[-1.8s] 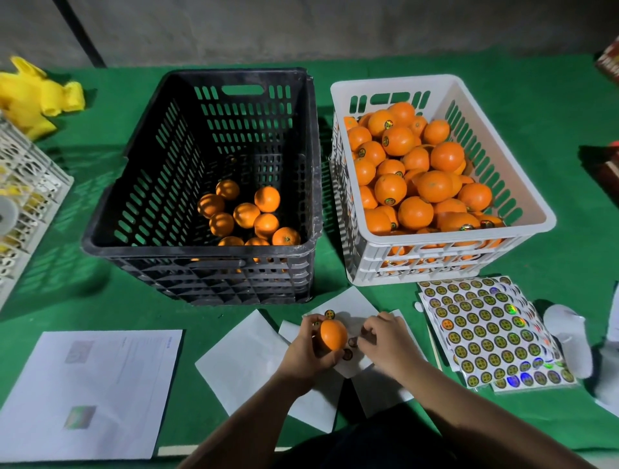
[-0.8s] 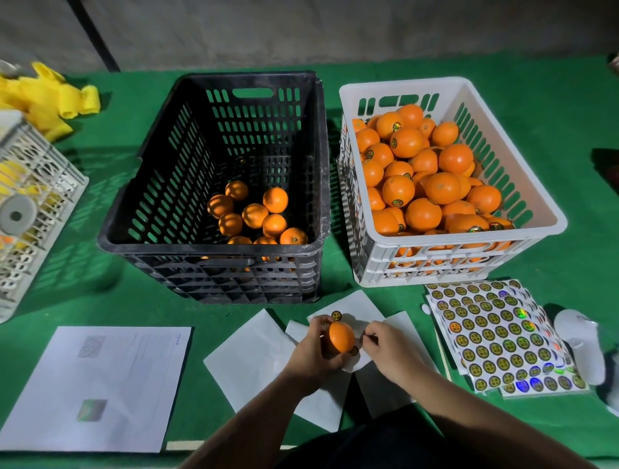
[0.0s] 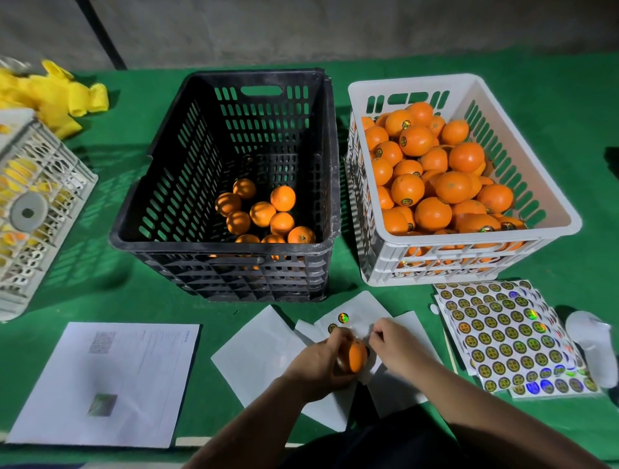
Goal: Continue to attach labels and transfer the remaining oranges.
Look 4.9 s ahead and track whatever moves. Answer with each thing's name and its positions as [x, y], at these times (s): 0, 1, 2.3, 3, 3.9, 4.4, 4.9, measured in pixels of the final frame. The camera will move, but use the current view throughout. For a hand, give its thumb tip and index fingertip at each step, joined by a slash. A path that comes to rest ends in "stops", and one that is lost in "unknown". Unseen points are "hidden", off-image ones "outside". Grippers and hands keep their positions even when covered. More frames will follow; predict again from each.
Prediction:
orange: [355, 356] [360, 362] [360, 334] [375, 326] [433, 208] [436, 214] [439, 220]
white backing sheet with a few round stickers: [358, 321] [364, 327] [380, 326] stops
left hand: [358, 378]/[351, 336] [361, 384]/[359, 339] [373, 357]/[361, 314] [390, 348]/[381, 305] [359, 251]/[368, 240] unknown
right hand: [373, 333]/[377, 343] [383, 322]/[381, 334] [384, 343]/[379, 327] [380, 325]/[385, 300] [409, 208]/[425, 197] [374, 206]/[378, 175] [382, 204]/[385, 175]

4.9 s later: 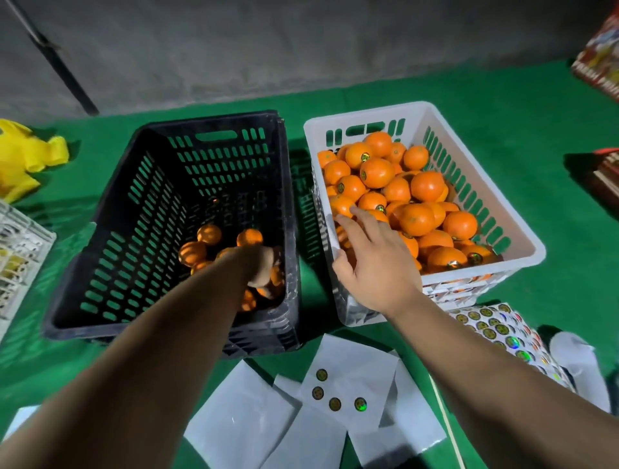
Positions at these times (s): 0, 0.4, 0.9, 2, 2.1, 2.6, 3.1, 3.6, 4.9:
orange: [272, 280] [269, 271] [331, 392] [335, 399] [335, 399] [335, 398] [334, 399] [334, 401] [335, 382]
white backing sheet with a few round stickers: [349, 381] [349, 381] [349, 381] [348, 372] [348, 372] [351, 371] [355, 372] [355, 372] [361, 396]
left hand: [263, 287]/[263, 276] [301, 294]/[252, 247] [351, 413]/[328, 377] [354, 432]/[330, 381] [355, 431]/[330, 380] [355, 431]/[330, 380] [356, 432]/[330, 380] [357, 435]/[331, 381] [347, 405]/[327, 358]
right hand: [341, 251]/[342, 218] [344, 251]/[346, 230] [362, 395]/[356, 379] [362, 405]/[357, 387] [362, 407]/[358, 396] [362, 406]/[354, 386] [374, 431]/[373, 426] [363, 407]/[365, 405] [335, 372]/[329, 363]

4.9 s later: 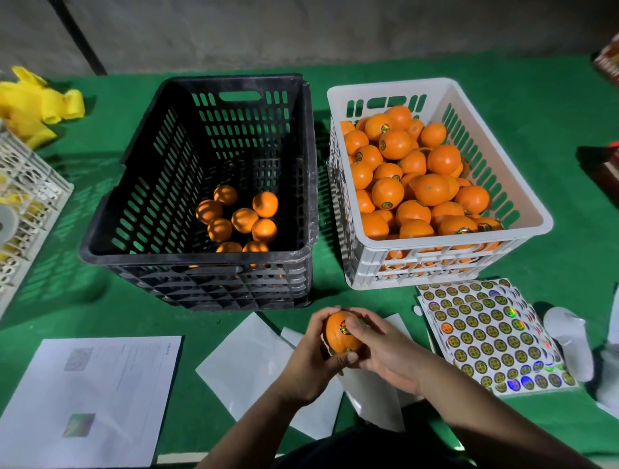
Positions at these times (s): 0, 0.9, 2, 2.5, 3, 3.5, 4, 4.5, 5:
orange: [343, 332] [388, 213] [398, 201] stops
orange: [255, 248] [255, 248] hidden hidden [281, 202] [329, 234] [344, 337] [338, 335] [339, 334]
white backing sheet with a few round stickers: [371, 389] [371, 389] [371, 389] [371, 389] [371, 389] [371, 389] [366, 378] [362, 373] [362, 372]
left hand: [354, 350]/[337, 310] [364, 253]/[363, 209] [287, 228]/[285, 225] unknown
right hand: [346, 319]/[339, 315] [382, 208]/[382, 182] [338, 203]/[339, 175] [343, 205]/[342, 184] [344, 204]/[343, 185] [353, 279]/[349, 260] [368, 343]/[361, 334] [357, 344]/[355, 337] [376, 313]/[375, 317]

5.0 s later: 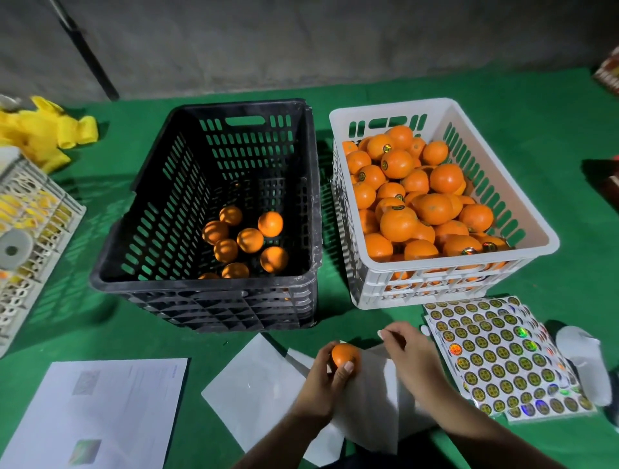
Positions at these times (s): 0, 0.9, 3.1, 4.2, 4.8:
orange: [345, 357] [366, 141] hidden [499, 220] [499, 220]
orange: [270, 223] [270, 223] [270, 223] [277, 225] [292, 182]
left hand: [356, 363]/[345, 344] [403, 163]/[378, 39] unknown
right hand: [383, 335]/[382, 339] [435, 82]/[429, 57] unknown

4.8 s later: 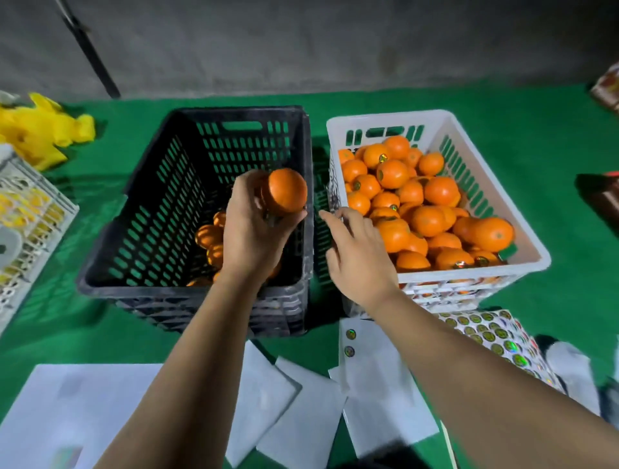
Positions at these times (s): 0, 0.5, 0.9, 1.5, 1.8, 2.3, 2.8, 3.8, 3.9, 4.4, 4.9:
orange: [284, 191] [351, 390] [354, 404] [354, 399] [354, 399] [354, 399] [354, 399] [355, 399] [355, 399] [354, 399] [351, 394]
white backing sheet with a few round stickers: [370, 360] [370, 360] [373, 365] [369, 373] [370, 374] [370, 376] [369, 376] [369, 375] [369, 376] [370, 377] [354, 380]
left hand: [303, 214]/[267, 178] [363, 417]/[351, 362] [354, 431]/[352, 378] [359, 426]/[349, 373] stops
right hand: [335, 249]/[327, 213] [353, 397]/[354, 352] [363, 369]/[360, 344] [361, 347]/[365, 343] [365, 350]/[363, 335] [371, 352]/[366, 340] [371, 347]/[364, 333] [372, 346]/[365, 335] [371, 346]/[365, 337] [367, 346]/[367, 347] [362, 363]/[372, 373]

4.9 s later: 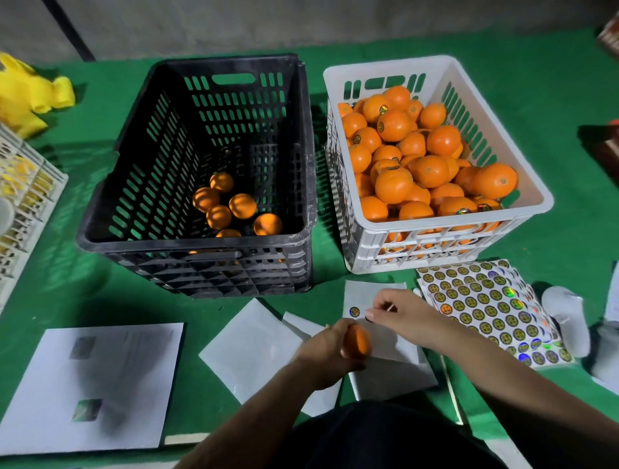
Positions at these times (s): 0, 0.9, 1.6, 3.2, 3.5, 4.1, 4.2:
orange: [356, 341] [372, 320] [456, 175] [436, 186] stops
orange: [267, 225] [267, 225] [267, 225] hidden [281, 213] [321, 278] [332, 305]
left hand: [367, 365]/[354, 321] [389, 342]/[377, 300] [358, 314]/[361, 301] unknown
right hand: [366, 311]/[377, 319] [358, 311]/[361, 286] [437, 166]/[453, 159] [331, 211]/[328, 169] [331, 209]/[331, 171] [345, 268]/[343, 239] [345, 302]/[340, 260]

